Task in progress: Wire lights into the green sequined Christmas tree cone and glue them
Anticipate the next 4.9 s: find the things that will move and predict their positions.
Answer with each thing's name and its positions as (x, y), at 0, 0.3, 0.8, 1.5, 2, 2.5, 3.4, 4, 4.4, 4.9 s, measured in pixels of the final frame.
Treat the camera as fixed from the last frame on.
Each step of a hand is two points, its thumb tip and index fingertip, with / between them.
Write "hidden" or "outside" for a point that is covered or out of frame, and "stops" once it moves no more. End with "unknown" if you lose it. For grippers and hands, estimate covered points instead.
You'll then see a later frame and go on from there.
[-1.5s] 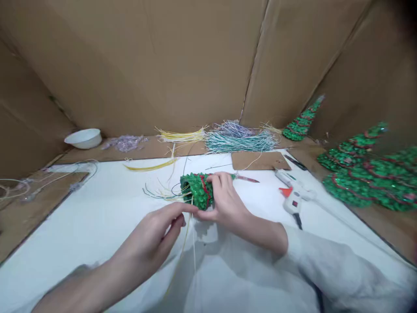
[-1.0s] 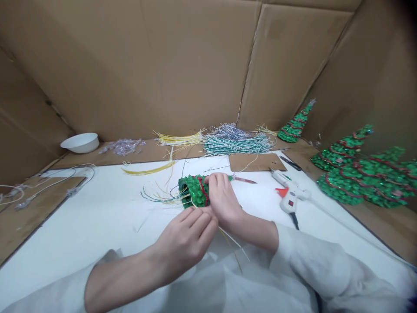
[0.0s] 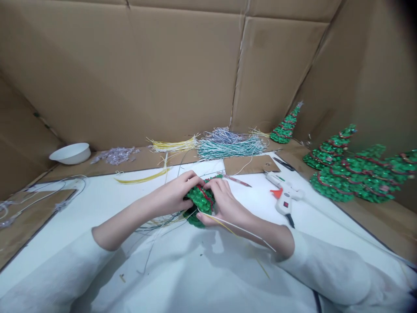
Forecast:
green sequined Christmas tree cone with wires: (201, 199) (205, 202) (208, 197) (207, 199) (207, 200) (207, 200) (196, 192) (189, 188) (189, 190) (191, 194)
white hot glue gun with orange trigger: (285, 191) (285, 191) (285, 191) (285, 191) (285, 191) (285, 191) (285, 191) (282, 191) (291, 188) (223, 281)
left hand: (192, 199)/(205, 190) (193, 192)/(204, 190) (194, 195)/(205, 187) (194, 206)/(204, 194) (204, 210)/(200, 198) (203, 207)/(198, 200) (181, 181)/(184, 191) (175, 177)/(178, 185) (173, 182)/(178, 188) (176, 185)/(178, 193)
right hand: (199, 215)/(202, 191) (202, 215)/(204, 191) (210, 212)/(208, 204) (210, 237)/(203, 227) (210, 234)/(205, 225) (210, 235)/(206, 224) (272, 192)/(281, 195) (280, 194)/(293, 206) (285, 189)/(286, 193) (232, 237)/(234, 233)

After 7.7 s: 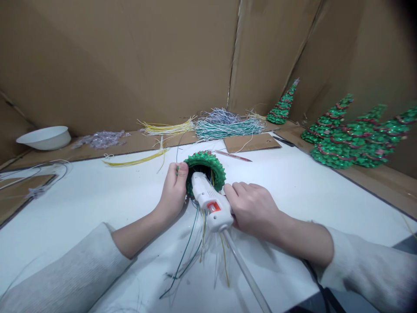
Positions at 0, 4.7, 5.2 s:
green sequined Christmas tree cone with wires: (205, 170) hidden (198, 164)
white hot glue gun with orange trigger: (212, 203) (299, 160) (299, 160)
right hand: (234, 205)/(229, 201) (186, 185)/(178, 177) (186, 182)/(178, 183)

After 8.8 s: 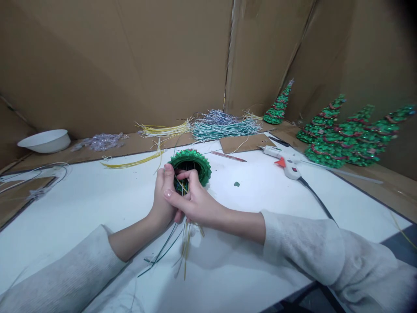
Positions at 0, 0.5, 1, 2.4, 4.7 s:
right hand: (159, 195)/(175, 182) (157, 210)/(174, 186) (162, 214)/(173, 191) (160, 208)/(174, 185) (159, 206)/(174, 185)

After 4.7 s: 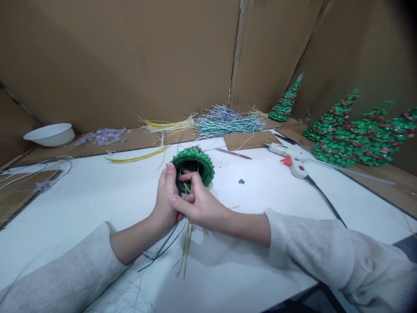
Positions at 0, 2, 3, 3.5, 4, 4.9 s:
green sequined Christmas tree cone with wires: (194, 165) (194, 165) (193, 165) (184, 165) (189, 168) (190, 167)
left hand: (174, 162)/(183, 170) (174, 162)/(183, 171) (170, 161)/(181, 169) (165, 159)/(182, 158) stops
right hand: (163, 202)/(177, 181) (161, 201)/(179, 181) (164, 209)/(177, 183) (193, 167)/(195, 162) (235, 156)/(240, 152) (259, 179)/(260, 161)

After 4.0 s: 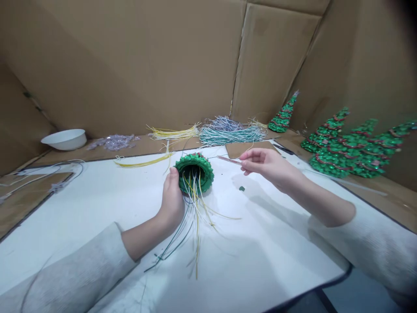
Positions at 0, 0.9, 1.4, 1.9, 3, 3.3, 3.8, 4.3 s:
right hand: (237, 165)/(241, 161) (258, 185)/(259, 169) (255, 181)/(257, 168) (252, 174)/(256, 163) (260, 180)/(266, 164) (254, 179)/(254, 164) (248, 164)/(248, 163) (230, 166)/(232, 160)

